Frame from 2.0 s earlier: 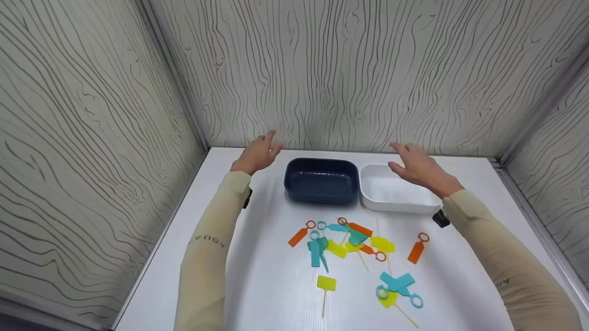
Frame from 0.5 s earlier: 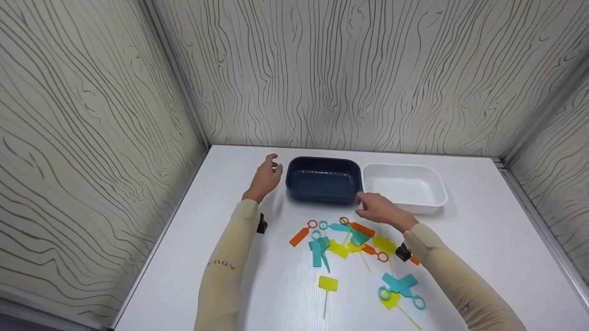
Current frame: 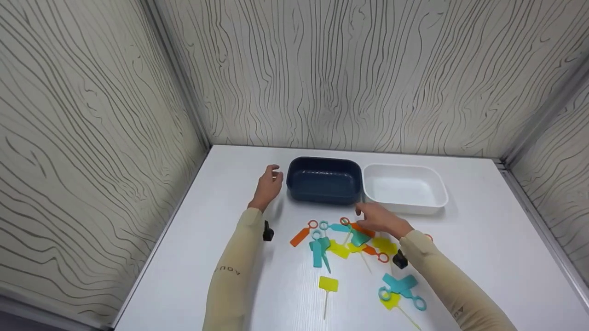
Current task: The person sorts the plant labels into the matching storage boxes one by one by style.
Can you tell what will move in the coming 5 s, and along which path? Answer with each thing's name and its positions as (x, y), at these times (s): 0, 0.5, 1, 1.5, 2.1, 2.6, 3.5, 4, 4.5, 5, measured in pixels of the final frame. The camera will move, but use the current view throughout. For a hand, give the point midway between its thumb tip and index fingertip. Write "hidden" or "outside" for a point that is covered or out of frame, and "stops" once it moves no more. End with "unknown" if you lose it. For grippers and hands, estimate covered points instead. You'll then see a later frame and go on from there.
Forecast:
orange ring-top plant label: (358, 227) (358, 227) (355, 226) (355, 226) (357, 219) (366, 197) (380, 180) (377, 194) stops
left hand: (289, 176) (291, 184) (293, 189) (294, 190) (295, 192) stops
right hand: (363, 227) (363, 234) (363, 237) (363, 235) (364, 229) (373, 208) (388, 190) (383, 194) (370, 205) (359, 220)

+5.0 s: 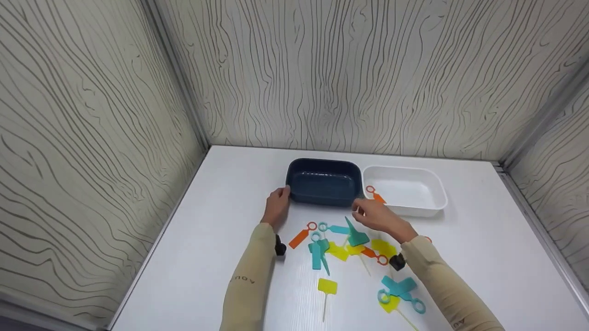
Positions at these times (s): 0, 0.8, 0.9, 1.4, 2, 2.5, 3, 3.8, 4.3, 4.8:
turquoise ring-top plant label: (337, 229) (337, 229) (337, 229) (336, 229) (334, 229) (334, 228) (334, 228) (338, 222) (343, 212) (359, 201)
right hand: (359, 222) (340, 237) (341, 238) (343, 238) (344, 237) (342, 236) (342, 236) (346, 230) (352, 222) (368, 210)

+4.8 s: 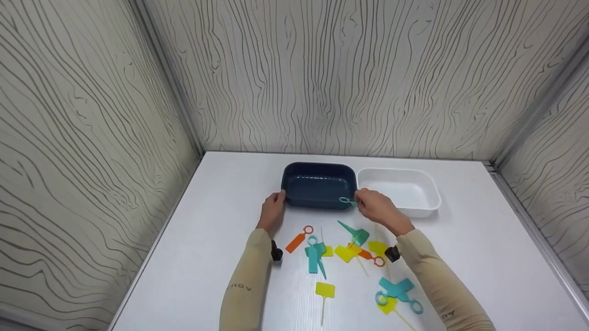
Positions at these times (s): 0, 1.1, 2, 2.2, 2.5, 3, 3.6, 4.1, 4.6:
turquoise ring-top plant label: (354, 203) (379, 191) (378, 198) stops
right hand: (364, 212) (390, 198) (368, 208) (361, 211) (344, 219) (329, 233) (311, 247) (300, 251) (300, 252)

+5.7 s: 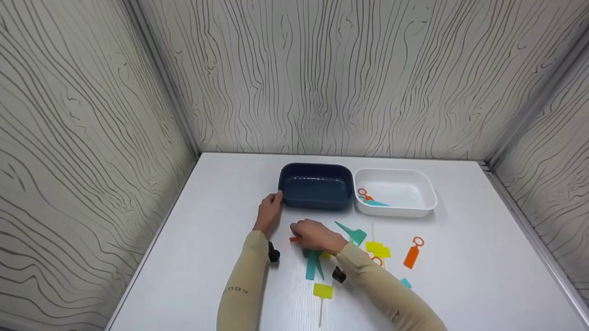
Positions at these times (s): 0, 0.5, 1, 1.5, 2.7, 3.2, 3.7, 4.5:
orange ring-top plant label: (295, 239) (310, 223) (333, 207) (355, 197) (370, 201) (372, 202) stops
right hand: (303, 246) (317, 230) (342, 216) (363, 205) (375, 204) (356, 218) (342, 234) (322, 263)

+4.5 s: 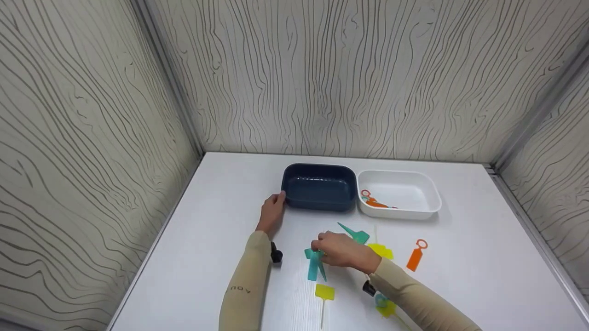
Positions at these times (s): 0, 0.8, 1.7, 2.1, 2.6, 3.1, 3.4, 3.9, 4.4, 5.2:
turquoise ring-top plant label: (314, 264) hidden (306, 269) (307, 268) (308, 266) (310, 269) (313, 263) (334, 233) (349, 218) (369, 203)
right hand: (324, 264) (317, 281) (316, 276) (319, 274) (320, 274) (319, 274) (324, 270) (342, 243) (357, 226) (378, 212)

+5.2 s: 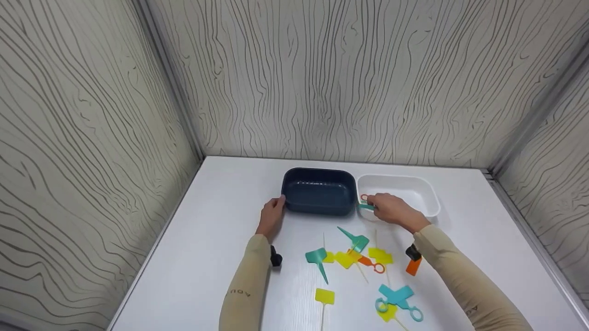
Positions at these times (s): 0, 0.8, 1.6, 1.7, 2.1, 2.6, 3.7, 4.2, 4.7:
right hand: (377, 216) (391, 202) (389, 214) (389, 216) (385, 230) (374, 243) (368, 268) stops

